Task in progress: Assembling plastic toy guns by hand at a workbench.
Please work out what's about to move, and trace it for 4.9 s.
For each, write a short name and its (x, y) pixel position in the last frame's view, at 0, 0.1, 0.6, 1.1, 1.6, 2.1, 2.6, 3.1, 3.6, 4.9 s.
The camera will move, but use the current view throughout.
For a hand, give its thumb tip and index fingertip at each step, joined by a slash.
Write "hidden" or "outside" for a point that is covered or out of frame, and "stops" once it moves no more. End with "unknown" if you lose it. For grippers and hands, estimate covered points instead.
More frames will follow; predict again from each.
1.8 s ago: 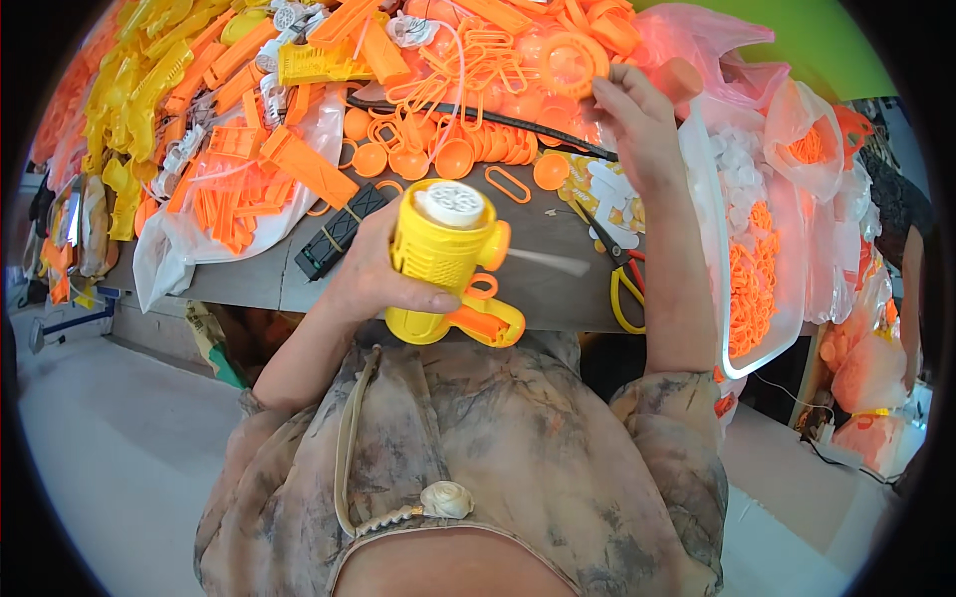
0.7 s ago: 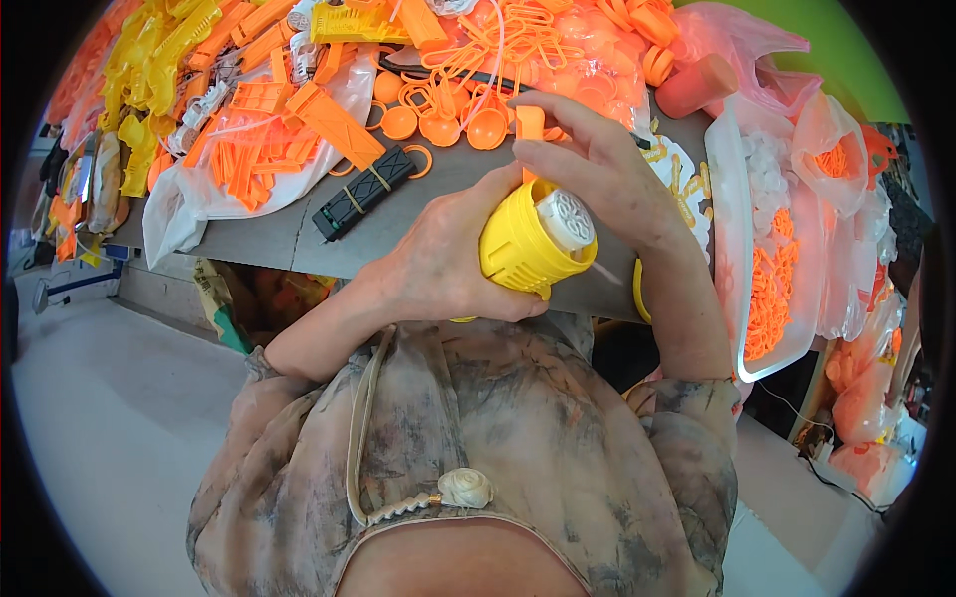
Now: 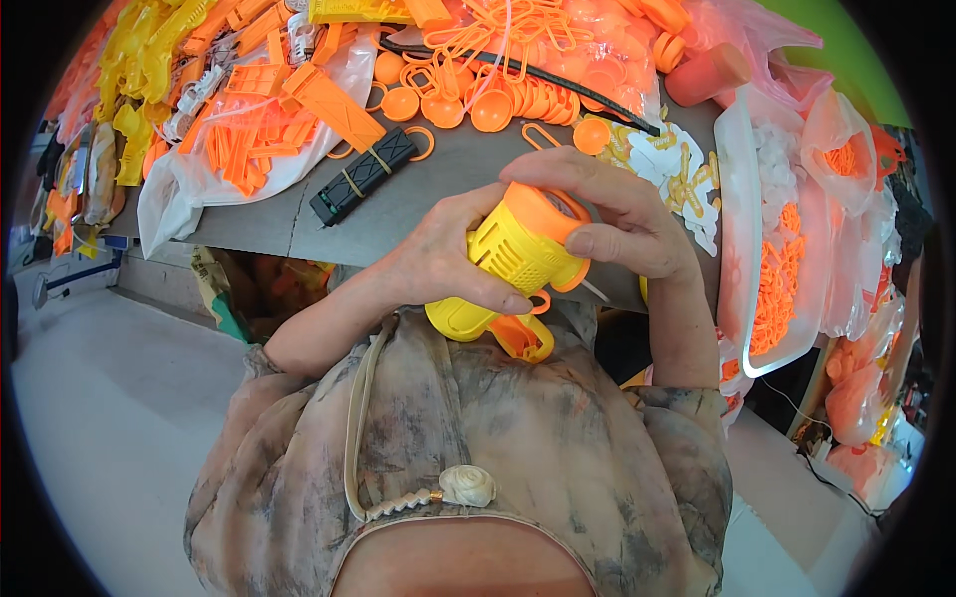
yellow toy bubble gun: (503, 266) (503, 272) (496, 291) (483, 283) (479, 294) (526, 268) (479, 247) (481, 247) (489, 208) (509, 222)
orange nozzle ring: (545, 212) (543, 225) (540, 249) (519, 228) (510, 243) (583, 217) (544, 225) (610, 263) (609, 199) (596, 197)
left hand: (526, 310)/(545, 215) (520, 315)/(543, 229) (514, 332)/(540, 240) (506, 313)/(517, 195) (501, 319)/(505, 213) (554, 303)/(554, 168) (496, 293)/(506, 197) (457, 263)/(432, 174) (473, 199)/(444, 160) (274, 158)/(269, 144)
right hand: (575, 250)/(519, 182) (574, 260)/(513, 197) (566, 290)/(512, 223) (511, 292)/(531, 220) (508, 291)/(536, 241) (594, 257)/(583, 179) (527, 263)/(535, 170) (599, 307)/(593, 204) (627, 205)/(583, 162) (613, 198)/(580, 174)

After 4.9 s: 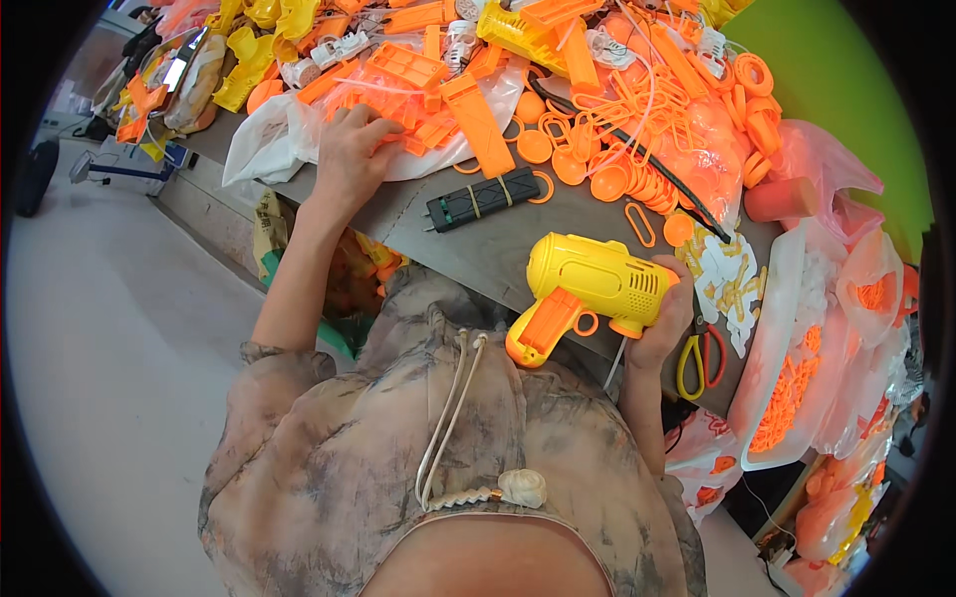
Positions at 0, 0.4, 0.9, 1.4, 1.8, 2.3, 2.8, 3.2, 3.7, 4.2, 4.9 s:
yellow toy bubble gun: (592, 282) (586, 281) (554, 286) (567, 295) (568, 296) (573, 300) (577, 279) (602, 263) (590, 281) (624, 264) (599, 278)
orange nozzle ring: (669, 284) (661, 282) (641, 268) (654, 279) (647, 275) (649, 285) (649, 262) (690, 274) (689, 290) (680, 296) (670, 301)
orange top rail piece: hidden hidden (534, 213) (551, 244) (542, 252) (573, 260) (586, 241) (608, 222) (597, 235) (602, 240) (606, 246)
left hand: (394, 145)/(395, 130) (390, 142)/(383, 133) (505, 207)/(513, 196) (528, 248)/(546, 233) (539, 293)/(545, 227) (562, 347)/(573, 252) (570, 316)/(590, 230) (580, 303)/(588, 211) (562, 315)/(574, 223) (417, 152)/(387, 100) (275, 84)/(260, 86)
right hand: (683, 289)/(660, 260) (673, 283)/(651, 258) (642, 276)/(631, 230) (641, 291)/(631, 244) (640, 283)/(624, 242) (637, 291)/(633, 258) (644, 266)/(637, 237) (692, 280)/(681, 240) (675, 300)/(672, 248) (705, 296)/(685, 261) (662, 300)/(663, 275)

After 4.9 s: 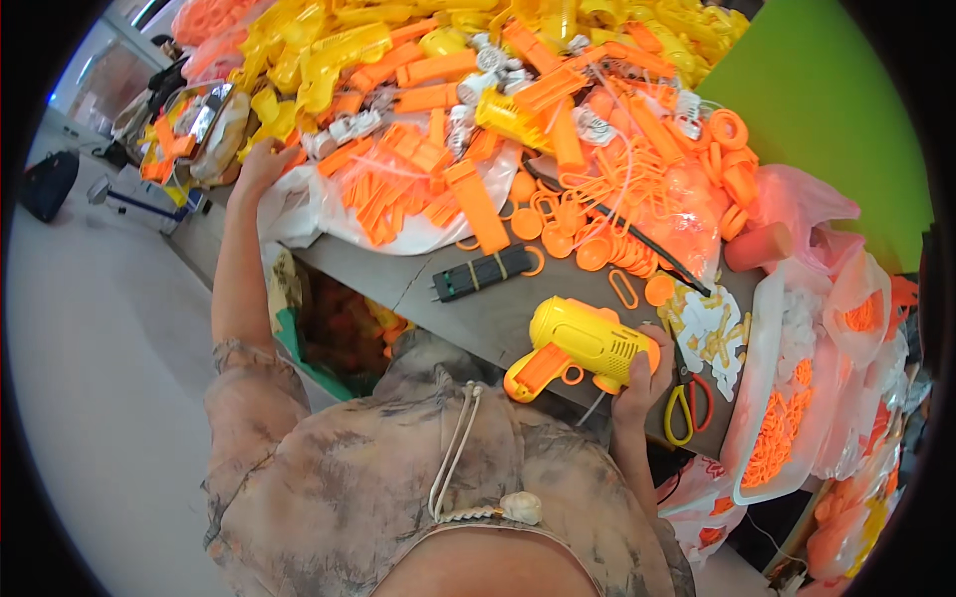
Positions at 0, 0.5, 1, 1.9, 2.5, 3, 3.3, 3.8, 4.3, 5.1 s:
yellow toy bubble gun: (587, 339) (617, 305) (596, 324) (555, 412) (585, 325) (586, 318) (583, 324) (584, 321) (573, 315) (586, 325)
orange nozzle ring: (653, 355) (663, 351) (677, 346) (625, 463) (638, 384) (642, 336) (638, 342) (642, 338) (642, 342) (643, 349)
orange top rail piece: (593, 309) (602, 298) (614, 281) (561, 394) (593, 294) (589, 285) (586, 290) stops
orange domed end cap: hidden hidden (523, 295) (488, 385) (535, 306) stops
orange oval trim loop: (623, 288) (623, 288) (623, 288) (623, 288) (623, 288) (623, 288) (619, 283) (653, 292) (575, 319) (579, 321)
left hand: (294, 149)/(280, 149) (393, 159)/(392, 117) (531, 310)/(558, 247) (566, 298)/(598, 328) (559, 336)/(564, 284) (556, 330)/(558, 281) (553, 335)/(555, 287) (559, 336)/(557, 288) (565, 336)/(565, 288) (557, 340)/(559, 279)
right hand: (645, 354)/(647, 332) (679, 333)/(674, 307) (659, 344)/(666, 306) (602, 452)/(620, 416) (652, 317)/(651, 316) (687, 302)/(688, 295) (633, 293)/(640, 285) (655, 293)/(662, 287) (595, 317)/(599, 313) (645, 302)/(643, 292)

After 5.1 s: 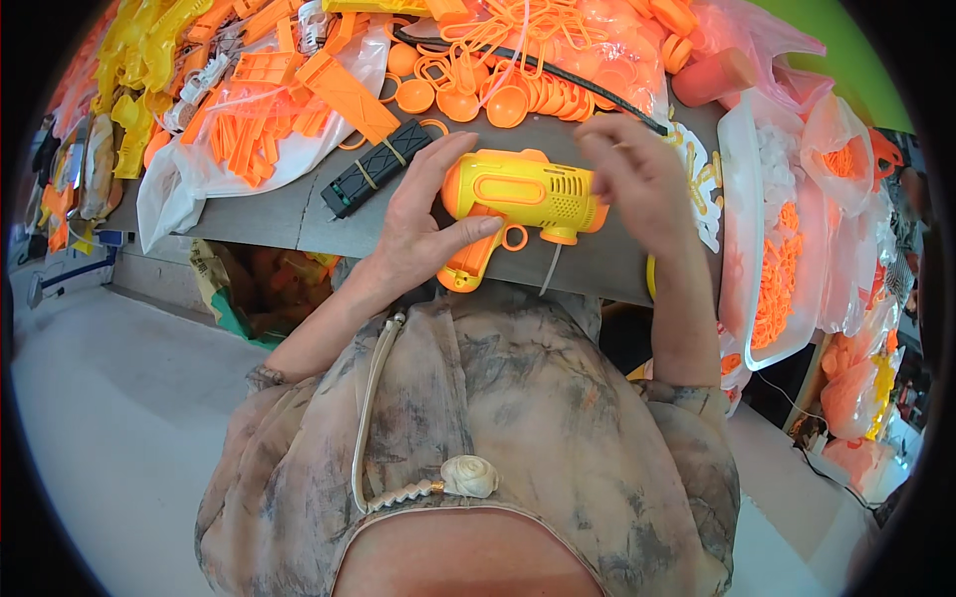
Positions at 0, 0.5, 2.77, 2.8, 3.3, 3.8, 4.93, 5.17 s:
yellow toy bubble gun: (521, 193) (524, 192) (504, 187) (503, 186) (499, 185) (505, 184) (533, 193) (529, 187)
orange nozzle ring: (600, 206) (597, 203) hidden hidden hidden (592, 186) hidden hidden
orange domed end cap: (450, 187) (448, 189) hidden hidden hidden hidden (590, 196) (584, 188)
left hand: (490, 219)/(472, 147) (484, 221)/(481, 153) (460, 213)/(481, 183) (460, 213)/(482, 182) (459, 212)/(487, 183) (467, 214)/(487, 178) (493, 215)/(506, 164) (487, 211)/(501, 162)
right hand: (589, 148)/(583, 137) (667, 179)/(671, 165) (538, 198)/(546, 167) (536, 198)/(545, 166) (530, 209)/(537, 168) (532, 224)/(532, 177) (529, 71)/(556, 65) (606, 88)/(615, 95)

